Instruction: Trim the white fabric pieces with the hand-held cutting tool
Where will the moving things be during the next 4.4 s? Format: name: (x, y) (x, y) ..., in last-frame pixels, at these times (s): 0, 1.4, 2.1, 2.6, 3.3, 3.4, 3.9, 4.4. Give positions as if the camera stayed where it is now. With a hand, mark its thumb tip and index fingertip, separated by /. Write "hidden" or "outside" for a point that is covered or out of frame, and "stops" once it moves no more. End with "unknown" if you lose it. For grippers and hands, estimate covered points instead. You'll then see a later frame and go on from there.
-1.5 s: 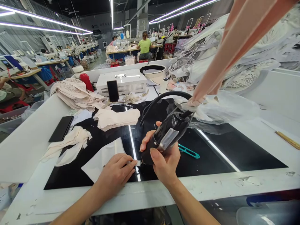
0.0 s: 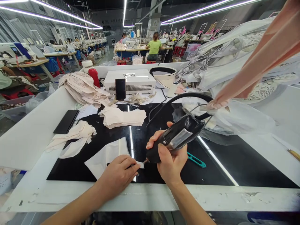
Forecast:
black hand-held cutting tool: (174, 137) (163, 133) (172, 137) (170, 139) (171, 141) (171, 142) (170, 127) (159, 120)
white fabric piece: (110, 159) (110, 159) (111, 160) (110, 159) (110, 158) (109, 158) (118, 155) (113, 170)
left hand: (137, 170)/(140, 167) (132, 170)/(136, 167) (132, 169)/(136, 167) (132, 170)/(135, 169) (132, 170)/(135, 170) (131, 169)/(135, 169) (117, 165)/(121, 165) (125, 159)/(132, 151)
right hand: (158, 142)/(166, 127) (148, 137)/(157, 123) (155, 140)/(166, 123) (154, 144)/(163, 125) (154, 145)/(164, 127) (154, 144)/(164, 127) (152, 131)/(161, 126) (141, 130)/(148, 125)

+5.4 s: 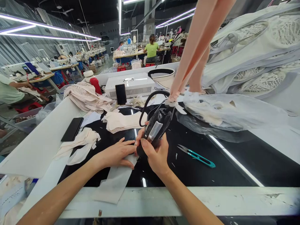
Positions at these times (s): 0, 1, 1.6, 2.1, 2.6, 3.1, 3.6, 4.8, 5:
black hand-held cutting tool: (155, 129) (162, 131) (162, 136) (172, 141) (172, 136) (148, 122) (147, 123) (155, 127) (151, 128)
white fabric piece: (117, 178) (119, 178) (120, 174) (121, 175) stops
left hand: (132, 169)/(139, 158) (128, 161)/(131, 155) (122, 158)/(128, 158) (124, 157)/(127, 156) (122, 160)/(127, 157) (123, 160)/(127, 158) (122, 160)/(127, 158) (125, 165)/(129, 165) (125, 166)/(129, 165)
right hand: (139, 137)/(142, 130) (142, 140)/(148, 129) (141, 146)/(145, 131) (149, 150)/(152, 134) (145, 143)/(148, 129) (126, 127)/(132, 120) (125, 128)/(131, 120) (133, 134)/(140, 124) (130, 134)/(137, 124)

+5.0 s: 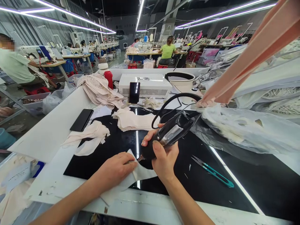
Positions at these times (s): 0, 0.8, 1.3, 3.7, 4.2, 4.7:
black hand-held cutting tool: (169, 134) (188, 141) (208, 155) (287, 132) stops
white fabric piece: (130, 175) (131, 175) (124, 171) (141, 162) (143, 152) (141, 145)
left hand: (133, 166)/(137, 166) (133, 167)/(137, 167) (142, 176)/(145, 176) (140, 151)/(140, 153) (139, 119)/(135, 125) (140, 128)/(143, 135)
right hand: (152, 138)/(158, 128) (163, 143)/(169, 133) (177, 156)/(184, 142) unknown

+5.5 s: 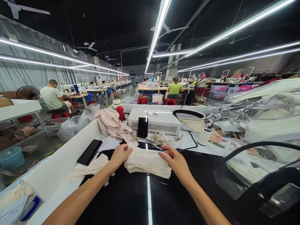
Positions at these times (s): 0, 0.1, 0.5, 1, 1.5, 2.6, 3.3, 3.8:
white fabric piece: (91, 167) (91, 167) (91, 167) (91, 167) (91, 167) (91, 167) (100, 165) (101, 177)
left hand: (132, 149)/(130, 153) (132, 151)/(128, 154) (120, 150)/(121, 153) (99, 158)/(97, 161) (99, 162)/(100, 165) unknown
right hand: (160, 152)/(160, 148) (161, 151)/(161, 147) (158, 156)/(157, 152) (144, 169)/(142, 168) (133, 181)/(131, 182) (130, 198)/(126, 199) (132, 208)/(129, 212) (126, 200)/(124, 193)

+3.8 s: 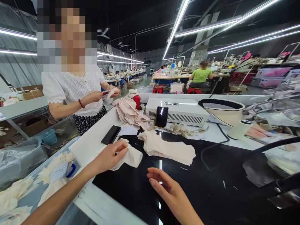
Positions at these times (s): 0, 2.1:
right hand: (150, 177)/(145, 172) outside/(94, 220)

